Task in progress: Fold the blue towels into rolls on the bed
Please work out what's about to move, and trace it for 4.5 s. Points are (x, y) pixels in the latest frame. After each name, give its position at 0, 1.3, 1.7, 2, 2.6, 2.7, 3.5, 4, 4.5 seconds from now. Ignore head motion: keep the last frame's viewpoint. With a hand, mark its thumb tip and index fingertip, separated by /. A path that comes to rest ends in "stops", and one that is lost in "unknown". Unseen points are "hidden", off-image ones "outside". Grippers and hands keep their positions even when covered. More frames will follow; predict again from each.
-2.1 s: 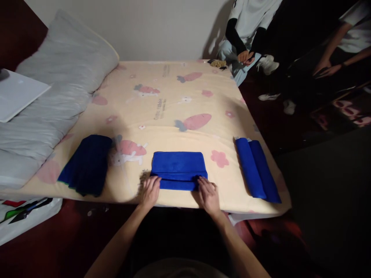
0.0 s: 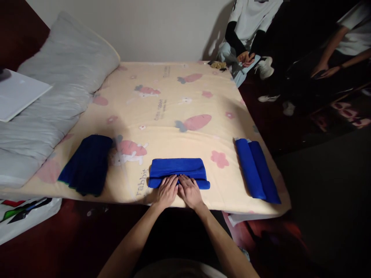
left hand: (173, 185)/(176, 177) (161, 184)/(167, 177) (164, 186)/(169, 179) (172, 183)/(175, 173) (175, 182)/(177, 171) (169, 179)/(169, 169) (158, 181)/(162, 174) (173, 182)/(175, 169) (162, 178)/(164, 166)
right hand: (183, 184)/(180, 176) (201, 185)/(195, 176) (196, 185)/(191, 177) (183, 181)/(180, 172) (180, 178)/(178, 170) (185, 175)/(183, 168) (201, 179)/(197, 171) (183, 182)/(180, 169) (191, 177)/(188, 164)

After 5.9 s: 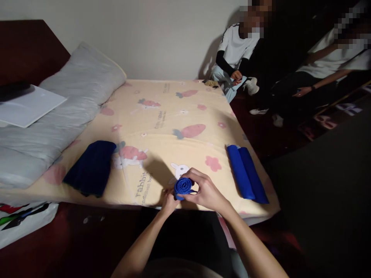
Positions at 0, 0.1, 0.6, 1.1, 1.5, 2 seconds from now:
blue towel: (183, 188) (186, 188) (215, 191) (268, 144) (250, 169) (248, 168)
right hand: (181, 192)/(180, 182) (183, 192)/(183, 183) (213, 189)/(224, 186) (279, 142)/(292, 132) (255, 192)/(262, 189) (250, 182)/(267, 177)

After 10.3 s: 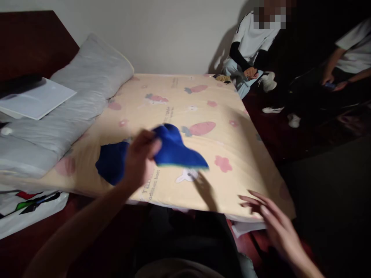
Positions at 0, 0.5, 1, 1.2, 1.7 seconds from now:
blue towel with green trim: (174, 149) (210, 190) (213, 179) (215, 174) (203, 181)
crumpled blue towel: (112, 161) (114, 162) (101, 162) stops
left hand: (156, 139)/(155, 145) (141, 171)/(143, 164) (118, 169)/(120, 163) (157, 175)/(160, 169) (196, 191)/(196, 184)

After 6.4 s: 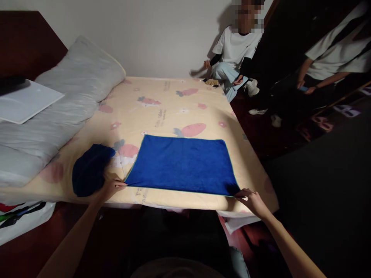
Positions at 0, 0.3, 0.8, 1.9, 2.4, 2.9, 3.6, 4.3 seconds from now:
blue towel with green trim: (183, 164) (182, 168) (182, 171) stops
left hand: (125, 186)/(126, 187) (123, 191)/(125, 192) (122, 194)/(123, 197) (169, 176)/(169, 165) (144, 169)/(143, 160) (162, 152)/(161, 145) (167, 148)/(166, 142) (182, 170)/(182, 161)
right hand: (235, 195)/(234, 198) (237, 201)/(238, 203) (227, 197)/(233, 203) (189, 176)/(190, 165) (223, 173)/(227, 164) (197, 155)/(199, 149) (194, 152)/(195, 145) (185, 169)/(185, 160)

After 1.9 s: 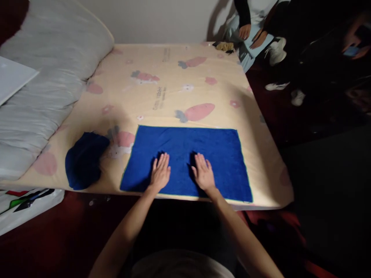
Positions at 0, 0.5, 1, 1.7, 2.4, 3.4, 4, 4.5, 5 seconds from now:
left hand: (170, 167)/(170, 155) (142, 160)/(141, 149) (162, 139)/(160, 132) (168, 135)/(167, 128) (185, 160)/(185, 150) (173, 175)/(174, 163) (169, 182)/(171, 169) (139, 179)/(136, 166) (177, 173)/(180, 161)
right hand: (193, 167)/(194, 155) (232, 163)/(238, 153) (203, 143)/(205, 135) (199, 139)/(200, 131) (188, 158)/(188, 149) (190, 174)/(191, 163) (194, 182)/(193, 169) (230, 184)/(232, 172) (188, 173)/(186, 162)

